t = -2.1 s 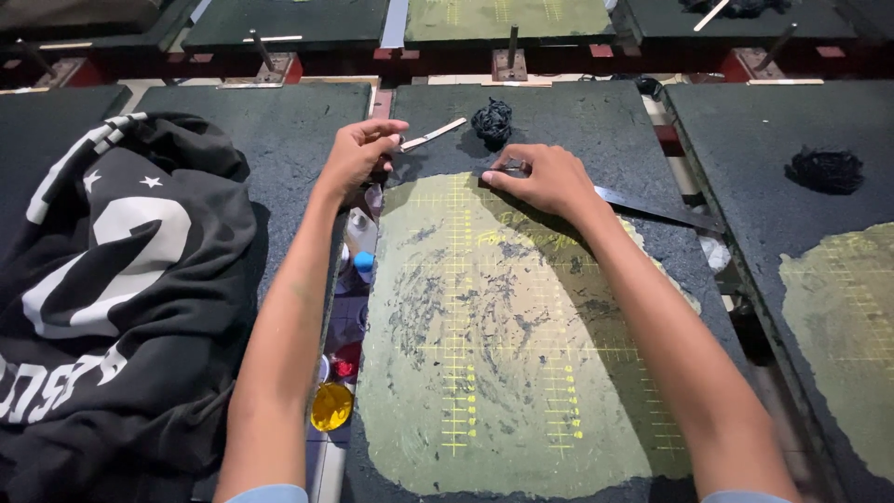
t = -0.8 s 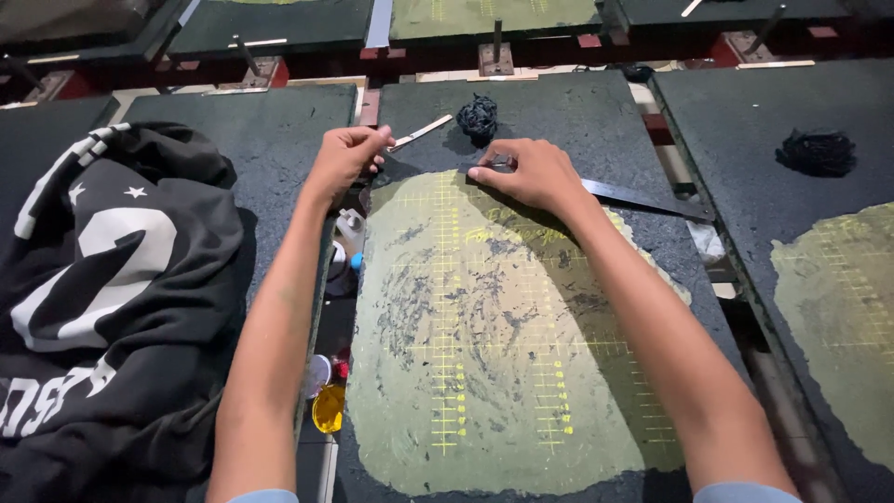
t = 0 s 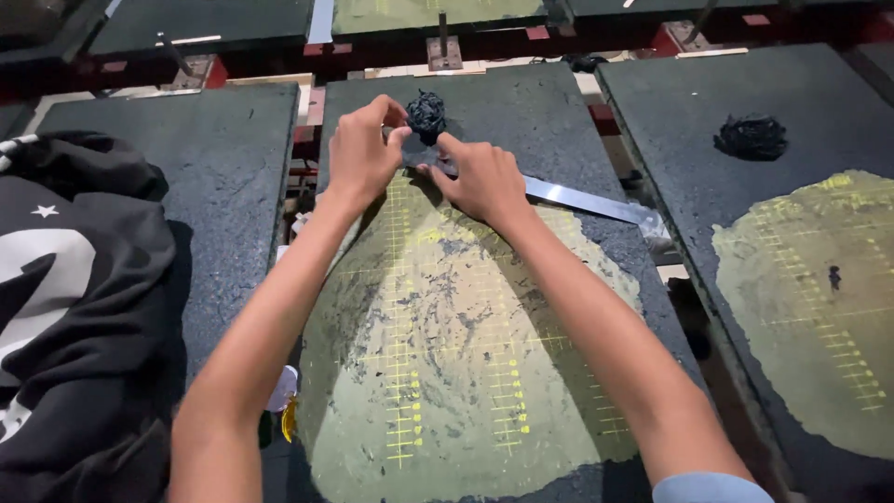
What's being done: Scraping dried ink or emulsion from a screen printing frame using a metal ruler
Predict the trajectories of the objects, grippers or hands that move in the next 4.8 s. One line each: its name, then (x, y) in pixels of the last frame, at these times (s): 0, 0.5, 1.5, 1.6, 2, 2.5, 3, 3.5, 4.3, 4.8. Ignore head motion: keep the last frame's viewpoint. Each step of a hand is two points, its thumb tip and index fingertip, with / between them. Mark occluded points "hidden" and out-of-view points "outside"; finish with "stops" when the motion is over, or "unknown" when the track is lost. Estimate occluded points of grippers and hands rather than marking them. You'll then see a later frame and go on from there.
long steel ruler: (545, 190) (546, 190) (543, 187) (540, 186) (540, 192) (501, 189) (465, 186) (430, 183) (491, 252) (480, 228)
left hand: (409, 133)/(407, 121) (397, 121)/(398, 115) (421, 125)/(431, 67) (408, 129)/(411, 49) (380, 230)/(365, 201) (376, 249)/(354, 208) stops
right hand: (430, 174)/(445, 161) (419, 170)/(448, 166) (422, 169)/(452, 169) (420, 169)/(439, 144) (415, 184)/(448, 179) (444, 101)/(455, 111) (442, 201)/(442, 199) (438, 199)/(437, 191) (420, 193)/(434, 206) (411, 170)/(435, 183)

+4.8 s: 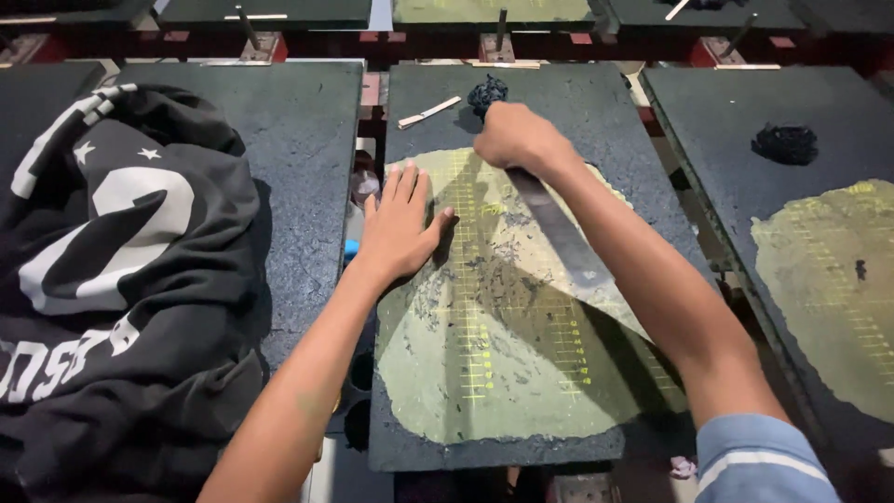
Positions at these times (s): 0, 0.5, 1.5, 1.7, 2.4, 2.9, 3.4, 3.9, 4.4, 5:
long steel ruler: (539, 203) (564, 191) (584, 197) (599, 194) (597, 196) (568, 202) (536, 227) (543, 224) (565, 189) (497, 193)
right hand: (481, 143)/(500, 159) (498, 128)/(506, 149) (506, 135)/(516, 144) (493, 134)/(505, 149) (493, 124)/(526, 124) (480, 149)/(482, 165) (472, 150)/(473, 164) (471, 153)/(472, 170) (476, 137)/(469, 157) (438, 147)/(455, 151)

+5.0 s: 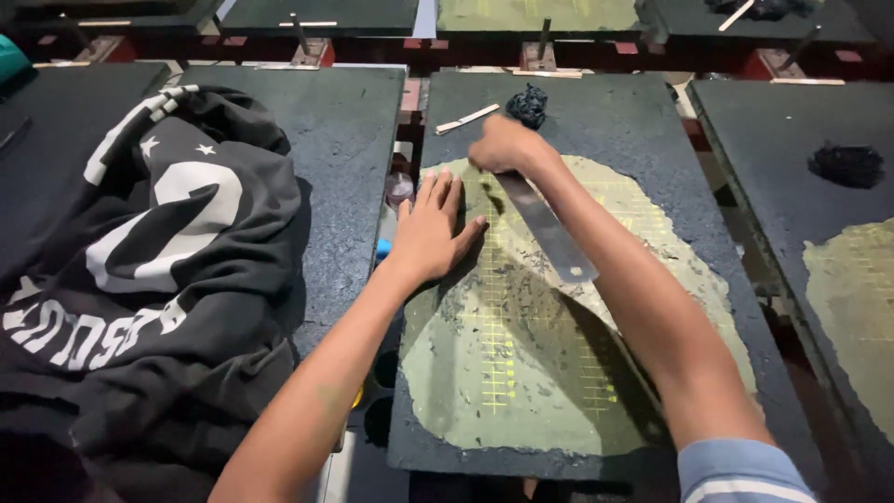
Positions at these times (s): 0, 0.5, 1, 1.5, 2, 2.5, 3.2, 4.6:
long steel ruler: (529, 203) (526, 199) (547, 228) (567, 257) (571, 238) (525, 256) (524, 237) (523, 229)
left hand: (485, 219)/(457, 182) (482, 220)/(455, 183) (485, 219)/(457, 182) (483, 218)/(456, 183) (482, 217)/(455, 177) (478, 219)/(456, 176) (480, 218)/(454, 177) (460, 214)/(427, 192)
right hand: (473, 155)/(489, 159) (478, 151)/(487, 166) (485, 169)/(477, 165) (503, 174)/(507, 183) (512, 160)/(499, 158) (485, 163)/(480, 167) (473, 153)/(475, 150) (464, 147)/(469, 152)

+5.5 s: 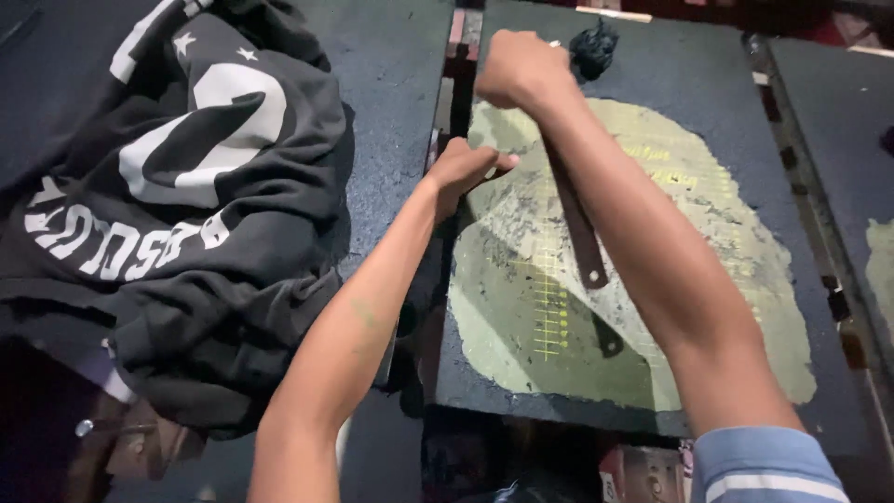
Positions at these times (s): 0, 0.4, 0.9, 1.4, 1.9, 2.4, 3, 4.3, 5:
long steel ruler: (563, 189) (523, 213) (516, 218) (548, 201) (520, 224) (536, 217) (562, 190) (576, 195) (570, 200)
left hand: (513, 162)/(492, 162) (511, 144)/(473, 162) (492, 154)/(477, 165) (507, 162)/(469, 157) (493, 159)/(470, 162) (504, 167)/(469, 159) (507, 165)/(486, 165) (512, 169)/(474, 156) (511, 162)/(484, 161)
right hand: (497, 80)/(507, 86) (472, 99)/(473, 102) (475, 103)/(473, 108) (503, 90)/(506, 97) (483, 104)/(477, 107) (500, 105)/(495, 112) (504, 74)/(519, 76) (521, 89)/(527, 92) (519, 109)/(529, 107)

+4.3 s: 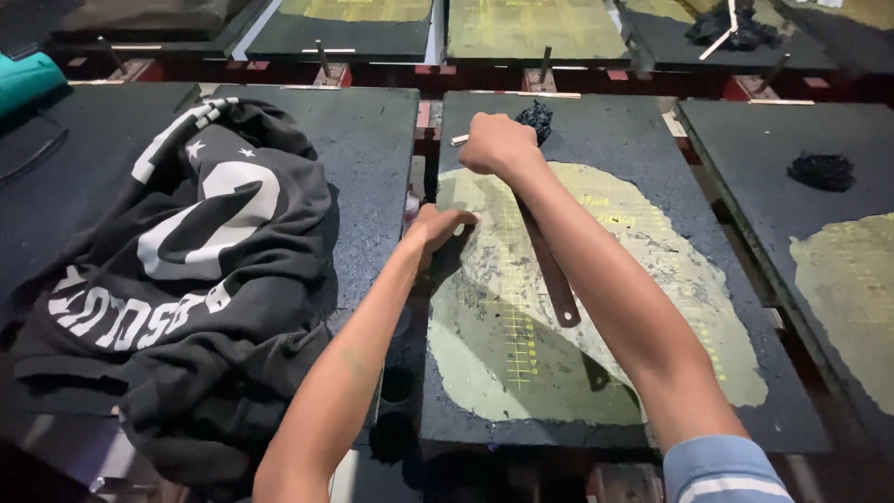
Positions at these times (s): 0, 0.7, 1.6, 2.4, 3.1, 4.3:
long steel ruler: (536, 238) (533, 243) (533, 238) (517, 229) (520, 233) hidden
left hand: (477, 221)/(446, 214) (476, 216)/(455, 217) (481, 217)/(446, 212) (480, 215)/(449, 222) (477, 218)/(451, 217) (477, 218)/(474, 222)
right hand: (476, 156)/(482, 158) (478, 172)/(487, 169) (471, 150)/(477, 153) (471, 152)/(476, 154) (453, 148)/(462, 151) (563, 122)/(545, 95)

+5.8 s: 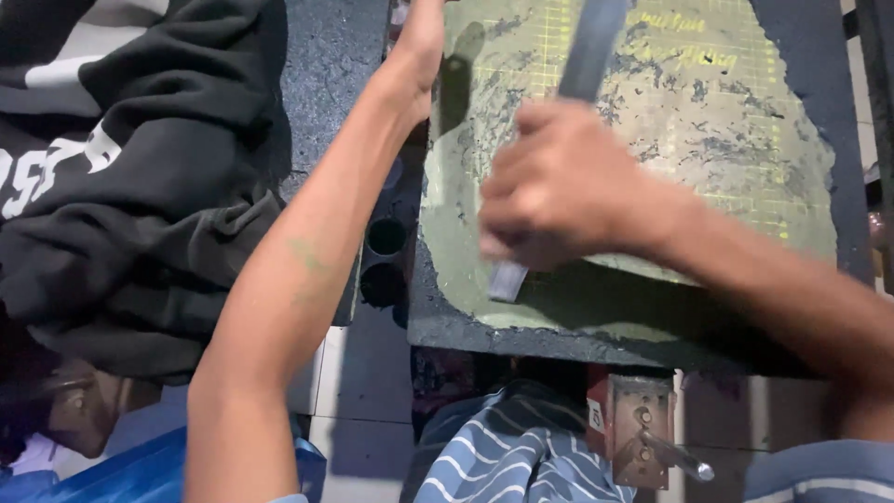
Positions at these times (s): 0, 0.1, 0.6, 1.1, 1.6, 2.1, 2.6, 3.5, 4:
long steel ruler: (577, 98) (547, 124) (582, 104) (568, 116) (569, 117) (557, 112) (542, 130) (625, 95) (586, 126)
left hand: (484, 16)/(495, 34) (483, 17)/(493, 34) (469, 41)/(476, 53) (411, 112)/(419, 111) (439, 38)/(440, 42) outside/(453, 1) outside outside outside
right hand: (484, 203)/(537, 232) (475, 249)/(516, 262) (481, 225)/(534, 241) (467, 264)/(518, 263) (494, 256)/(535, 261) (474, 250)/(527, 258) (479, 281)/(530, 283) (511, 217)/(571, 243) (488, 273)/(545, 280)

